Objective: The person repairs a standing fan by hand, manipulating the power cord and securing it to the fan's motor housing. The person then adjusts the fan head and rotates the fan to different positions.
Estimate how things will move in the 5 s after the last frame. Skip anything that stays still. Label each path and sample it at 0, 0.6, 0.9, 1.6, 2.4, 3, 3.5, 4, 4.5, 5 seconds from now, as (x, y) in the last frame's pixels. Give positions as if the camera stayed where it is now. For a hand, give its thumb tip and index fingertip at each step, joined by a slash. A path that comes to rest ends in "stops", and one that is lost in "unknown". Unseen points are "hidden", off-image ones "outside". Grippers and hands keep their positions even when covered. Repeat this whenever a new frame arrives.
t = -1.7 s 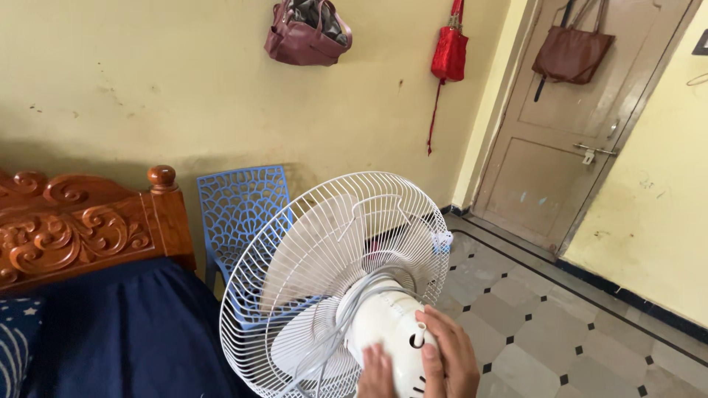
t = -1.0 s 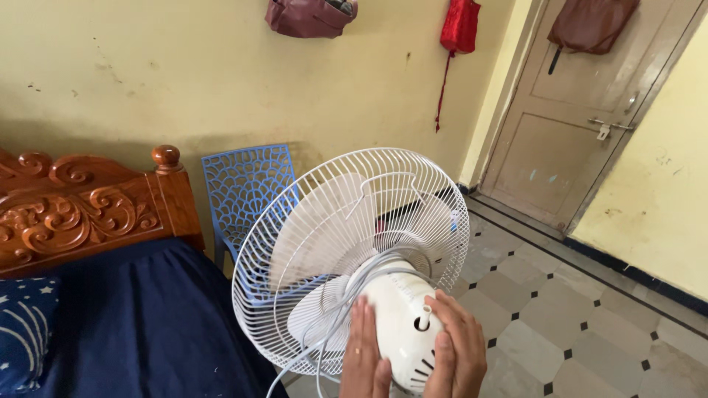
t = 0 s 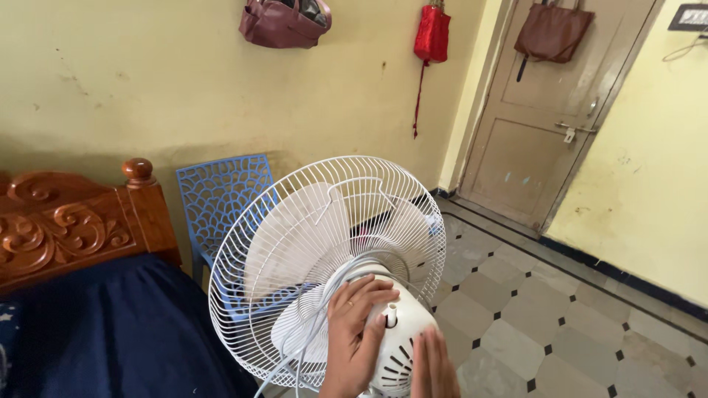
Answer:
white pedestal fan: (348, 282) (353, 291) (353, 293) (365, 302) (371, 304) (366, 302) (360, 304) (360, 300) (364, 290) (375, 289)
small cream fan tilt knob: hidden hidden hidden hidden hidden hidden hidden (365, 391) (367, 375) (373, 377)
left hand: (385, 317)/(393, 297) (384, 342)/(394, 312) (384, 347)/(395, 319) (390, 358)/(391, 331) (376, 357)/(370, 313) (363, 367)/(363, 327) (381, 344)/(391, 303) outside/(359, 388) (370, 373)/(370, 393) (369, 375)/(370, 374)
right hand: (409, 354)/(424, 327) (447, 330)/(414, 303) (442, 344)/(429, 317) (423, 327)/(415, 313) (409, 349)/(410, 315) (416, 350)/(414, 311) (421, 347)/(410, 313) (422, 349)/(424, 318) outside/(379, 392) (380, 387)/(372, 397)

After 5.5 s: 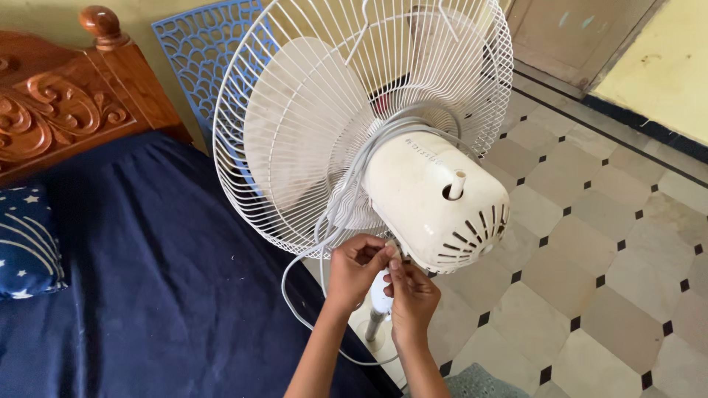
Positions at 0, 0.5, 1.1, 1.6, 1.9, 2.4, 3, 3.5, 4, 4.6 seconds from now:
white pedestal fan: (389, 153) (392, 151) (387, 154) (382, 162) (381, 161) (374, 158) (379, 156) stops
small cream fan tilt knob: (391, 248) (399, 258) hidden hidden hidden hidden (386, 263) (385, 259) (387, 257) (389, 254)
left hand: (392, 249)/(389, 246) (385, 265)/(397, 243) (378, 270)/(392, 247) (383, 254)/(384, 259) (378, 249)/(381, 259) (377, 255)/(375, 248) (384, 272)/(383, 256) (390, 263)/(382, 261) (374, 246)/(378, 267) (390, 259)/(384, 250)
right hand: (395, 262)/(389, 268) (394, 270)/(404, 256) (392, 274)/(397, 261) (397, 276)/(394, 257) (394, 269)/(391, 259) (391, 283)/(390, 254) (391, 259)/(394, 245) (397, 257)/(396, 252) (395, 253)/(398, 243) (406, 261)/(400, 252)

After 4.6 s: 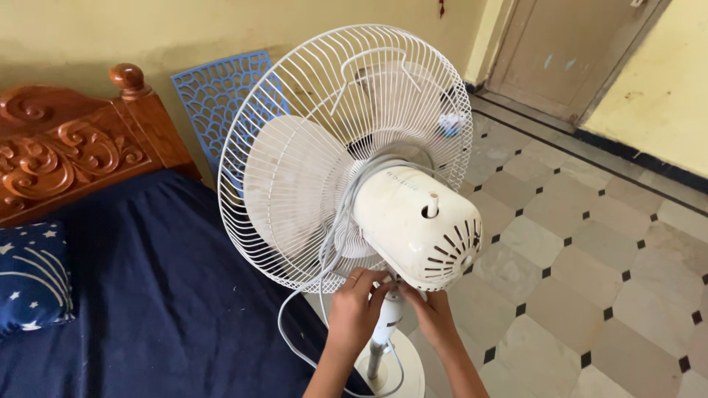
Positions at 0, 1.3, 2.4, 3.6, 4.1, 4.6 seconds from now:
left hand: (389, 282)/(382, 274) (367, 265)/(370, 294) (389, 301)/(378, 276) (373, 269)/(370, 281) (383, 293)/(375, 277) (375, 271)/(379, 290)

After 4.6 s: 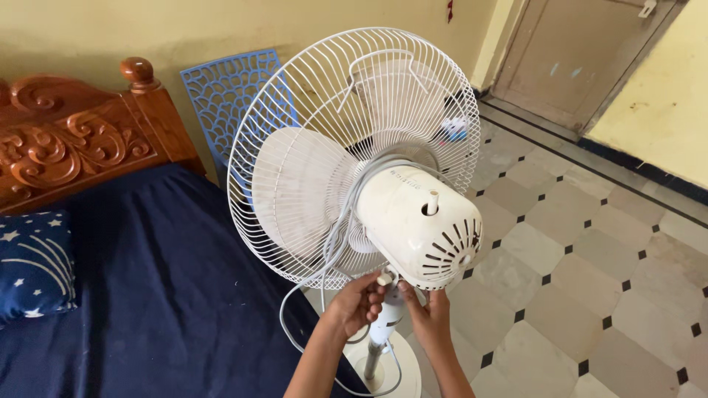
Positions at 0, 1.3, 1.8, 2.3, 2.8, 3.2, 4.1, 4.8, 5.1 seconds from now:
white pedestal fan: (379, 182) (392, 185) (394, 186) (390, 185) (393, 190) (397, 187) (388, 185) (395, 184) (391, 189)
small cream fan tilt knob: (385, 279) (393, 275) (399, 276) (403, 284) (404, 285) (405, 284) (397, 278) (401, 278) (405, 286)
left hand: (377, 270)/(380, 289) (388, 283)/(386, 264) (398, 284)/(395, 274) (388, 290)/(397, 267) (399, 295)/(399, 279) (401, 279)/(404, 294) (402, 282)/(396, 293) (396, 289)/(392, 279) (401, 294)/(399, 283)
right hand: (402, 284)/(411, 268) (401, 290)/(405, 278) (408, 285)/(411, 276) (415, 290)/(399, 298) (407, 288)/(406, 291) (419, 299)/(415, 295) (410, 305)/(409, 296) (411, 289)/(399, 293) (406, 300)/(394, 304)

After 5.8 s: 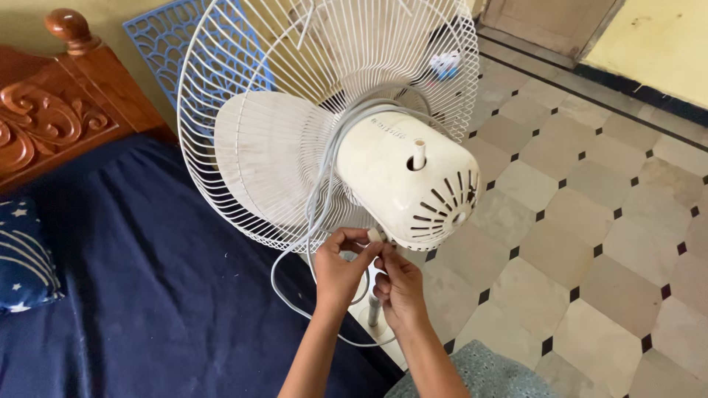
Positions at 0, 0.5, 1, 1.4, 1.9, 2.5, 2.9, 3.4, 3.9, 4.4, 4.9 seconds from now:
white pedestal fan: (358, 135) (353, 147) (353, 139) (354, 144) (353, 144) (355, 145) (349, 147) (346, 146) (345, 149) stops
small cream fan tilt knob: (375, 235) (373, 248) (379, 246) (374, 242) (379, 247) (372, 242) (373, 250) (368, 246) (373, 254) (369, 248) (368, 254)
left hand: (377, 244)/(368, 232) (359, 256)/(364, 242) (372, 249)/(374, 238) (358, 259)/(358, 244) (372, 257)/(375, 247) (374, 252)/(370, 244) (363, 262)/(372, 248) (371, 250)/(363, 241) (361, 264)/(363, 254) (371, 252)/(365, 243) (367, 261)/(348, 250)
right hand: (390, 247)/(379, 258) (384, 248)/(375, 257) (386, 257)/(372, 263) (384, 251)/(376, 257) (384, 260)/(373, 265) (382, 261)/(375, 264) (386, 255)/(380, 261) (380, 260)/(374, 265) (382, 254)/(379, 263) (381, 268)/(393, 253) (380, 268)/(376, 250)

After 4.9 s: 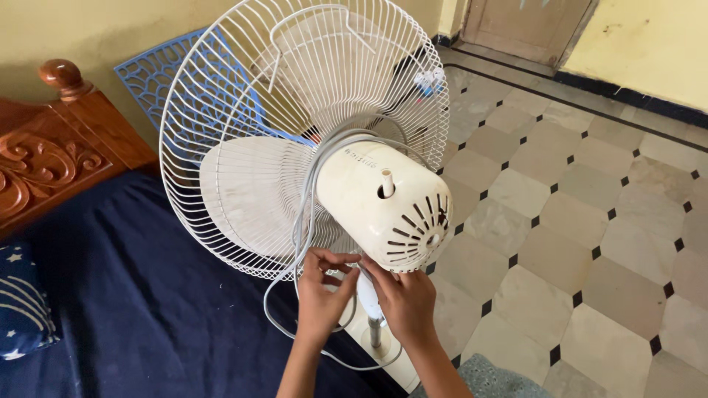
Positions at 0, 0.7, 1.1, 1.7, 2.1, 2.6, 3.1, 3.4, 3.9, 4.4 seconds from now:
left hand: (359, 268)/(341, 258) (363, 264)/(360, 252) (351, 267)/(347, 256) (365, 249)/(365, 259) (373, 263)/(358, 263) (367, 268)/(355, 248) (366, 264)/(352, 242) (370, 261)/(359, 236) (375, 261)/(357, 239) (355, 258)/(355, 242)
right hand: (373, 274)/(368, 256) (375, 275)/(369, 248) (367, 266)/(362, 250) (377, 278)/(379, 258) (378, 275)/(385, 253) (377, 264)/(390, 237) (375, 264)/(382, 246) (376, 262)/(386, 242) (375, 260)/(386, 237) (372, 265)/(365, 249)

